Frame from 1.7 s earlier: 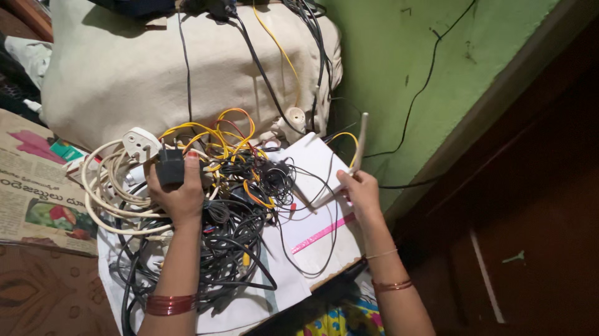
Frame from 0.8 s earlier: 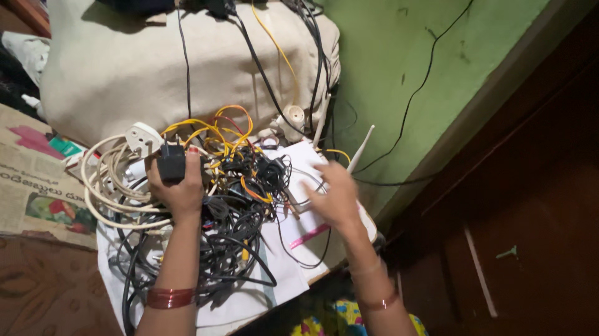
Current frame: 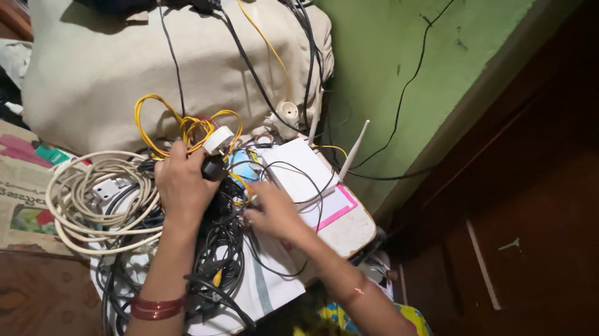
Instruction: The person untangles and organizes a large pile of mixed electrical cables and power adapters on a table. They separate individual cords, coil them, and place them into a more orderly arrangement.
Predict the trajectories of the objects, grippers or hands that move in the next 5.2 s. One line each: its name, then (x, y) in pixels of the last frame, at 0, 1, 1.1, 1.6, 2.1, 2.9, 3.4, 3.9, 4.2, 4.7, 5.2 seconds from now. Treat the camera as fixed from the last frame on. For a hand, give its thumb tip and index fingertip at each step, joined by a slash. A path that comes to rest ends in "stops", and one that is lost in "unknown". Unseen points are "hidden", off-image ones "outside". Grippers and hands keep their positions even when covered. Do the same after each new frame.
black power adapter: (213, 168) (214, 171) (214, 172) (225, 154) (271, 178) (237, 197) hidden hidden hidden (219, 212) (219, 212)
yellow and red twisted wire with white plug: (185, 128) (176, 138) (177, 138) (182, 140) (222, 147) (198, 166) stops
white adapter with coiled black cord: hidden hidden hidden hidden hidden (238, 167) (243, 161) (222, 124) (230, 112) (270, 126) (290, 127)
small bundled black cable: hidden hidden hidden hidden hidden hidden hidden hidden hidden (232, 150) (203, 139)
left hand: (222, 172)/(209, 154) (223, 170)/(207, 160) (222, 167)/(208, 157) (242, 149)/(221, 147) (263, 194)/(262, 173) (255, 220)/(234, 196) (238, 144)/(239, 134) (200, 113)/(211, 98) (172, 115)/(212, 91) (245, 158)/(232, 144) (214, 137)/(208, 121)
right hand: (249, 214)/(251, 187) (326, 189)/(321, 180) (310, 193)/(322, 172) (289, 206)/(311, 179) (302, 201)/(308, 190) (253, 197)/(247, 182) (268, 47)/(250, 52) (217, 138)/(232, 95) (222, 130)/(239, 86) (269, 131)/(275, 123) (289, 135)/(296, 119)

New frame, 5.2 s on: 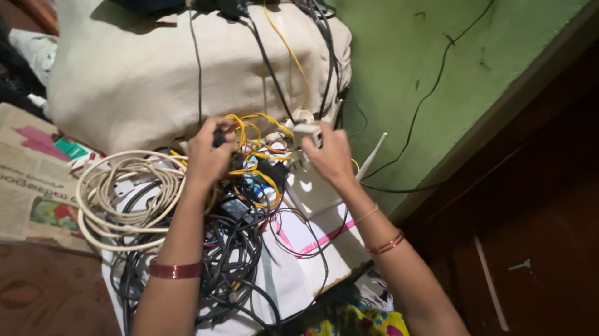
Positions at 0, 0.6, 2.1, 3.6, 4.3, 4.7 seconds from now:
yellow and red twisted wire with white plug: (253, 145) (253, 145) (253, 145) (233, 142) (231, 112) (198, 149)
white adapter with coiled black cord: (306, 132) (296, 157) hidden hidden (289, 173) (289, 173)
small bundled black cable: (221, 139) (196, 141) (216, 133) hidden hidden (286, 147)
left hand: (232, 138)/(227, 121) (199, 134)/(185, 112) (221, 131)/(212, 125) (229, 153)/(238, 139) (184, 130)/(192, 129) (175, 128)/(181, 122)
right hand: (306, 139)/(312, 124) (294, 168)/(298, 144) (232, 134)/(231, 107) (272, 148)/(269, 136) (291, 92)/(280, 88) (193, 191)/(198, 148)

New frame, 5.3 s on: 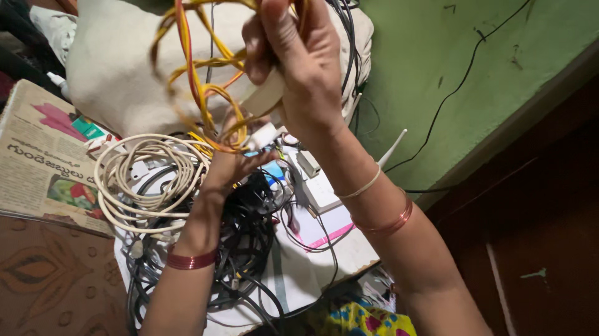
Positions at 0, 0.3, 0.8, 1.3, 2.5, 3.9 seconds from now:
black power adapter: (251, 196) (251, 196) (251, 196) (251, 196) (251, 196) (252, 180)
yellow and red twisted wire with white plug: (213, 70) (250, 65) (256, 92) (347, 45) (296, 123) (296, 123)
left hand: (274, 156)/(241, 112) (239, 132)/(218, 93) (244, 129)/(222, 87) (266, 152)/(263, 127) (264, 141)/(264, 136) (224, 123)/(222, 116)
right hand: (273, 16)/(262, 22) (315, 11)/(305, 18) (229, 127)/(239, 105) (345, 42)/(341, 41) (284, 224)/(293, 203) (246, 186)/(248, 163)

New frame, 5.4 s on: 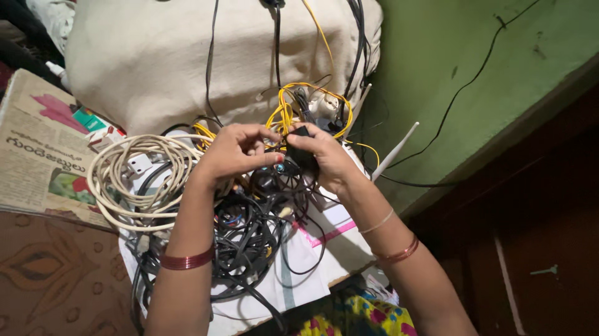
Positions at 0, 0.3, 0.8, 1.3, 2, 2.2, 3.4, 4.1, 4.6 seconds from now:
black power adapter: (301, 149) (375, 40) (330, 32) (321, 105) (336, 109) stops
coiled cream cable with plug: (142, 181) (142, 181) (142, 181) (142, 181) (142, 181) (142, 181) (142, 181) (142, 181) (176, 169)
thin black cord: hidden (278, 187) (274, 181) (274, 179) (267, 157) (263, 142) (283, 104) (252, 135) (292, 100)
left hand: (275, 159)/(274, 150) (273, 172)/(272, 165) (270, 160)/(266, 155) (265, 149)/(258, 147) (263, 145)/(268, 143) (256, 138)/(268, 126) (253, 46)/(250, 27) (221, 109)/(220, 92) (191, 207)/(195, 184)
right hand: (292, 135)/(287, 127) (365, 36)/(375, 31) (324, 35)/(337, 25) (283, 120)/(292, 94) (288, 150)/(282, 148) (290, 114)/(282, 118) (294, 191)/(289, 174) (266, 248)/(250, 234) (280, 209)/(272, 198)

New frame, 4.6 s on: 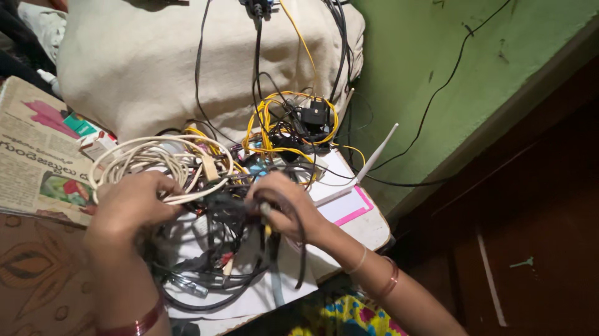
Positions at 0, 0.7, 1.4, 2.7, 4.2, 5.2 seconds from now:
coiled cream cable with plug: (159, 170) (268, 93) (276, 109) (296, 101) stops
tangled bunch of black cables with RCA plugs: (229, 229) (242, 229) (242, 229) (244, 191) (277, 134) (278, 131)
thick black coiled power cable: (192, 266) (192, 266) (192, 266) (192, 266) (222, 178) (222, 134)
small silver and black mobile phone: (190, 285) (190, 285) (190, 285) (190, 285) (190, 285) (224, 170)
left hand: (176, 209)/(181, 186) (204, 47)/(218, 40) (237, 92)/(229, 92) (177, 84)/(158, 64) (196, 137)/(181, 117) (180, 92)/(181, 95)
right hand: (263, 208)/(255, 196) (240, 147)/(310, 32) (295, 121)/(298, 103) (251, 192)/(236, 163) (293, 128)/(296, 108) (291, 126)/(294, 104)

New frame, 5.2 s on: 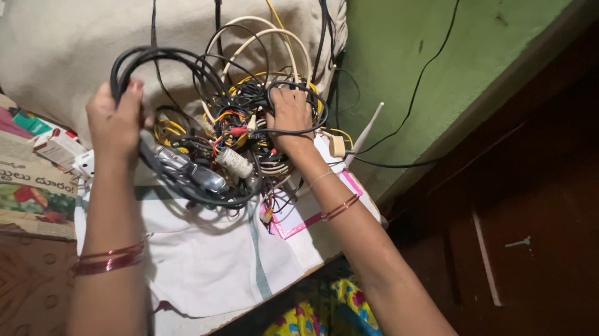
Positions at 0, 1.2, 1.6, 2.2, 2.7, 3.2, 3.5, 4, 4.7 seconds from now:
tangled bunch of black cables with RCA plugs: (255, 121) (248, 140) (248, 140) (248, 140) (248, 140) (248, 140) (248, 140) (237, 147) (154, 42)
thick black coiled power cable: (183, 131) (166, 149) (169, 157) (150, 164) (150, 164) (150, 164) (150, 164) (173, 169) (122, 129)
small silver and black mobile phone: (192, 170) (168, 172) (179, 276) outside hidden hidden hidden hidden hidden
left hand: (137, 85)/(140, 88) (132, 156)/(124, 154) (135, 158)/(130, 160) (137, 191)/(67, 157) (188, 319)/(167, 303) (186, 313)/(164, 294) (178, 276)/(154, 255) (135, 151)/(95, 131) (62, 161)/(48, 151)
right hand: (269, 114)/(270, 90) (200, 197)/(183, 173) (228, 295)/(207, 268) outside outside outside (262, 286)/(261, 280) (238, 102)/(258, 81) outside

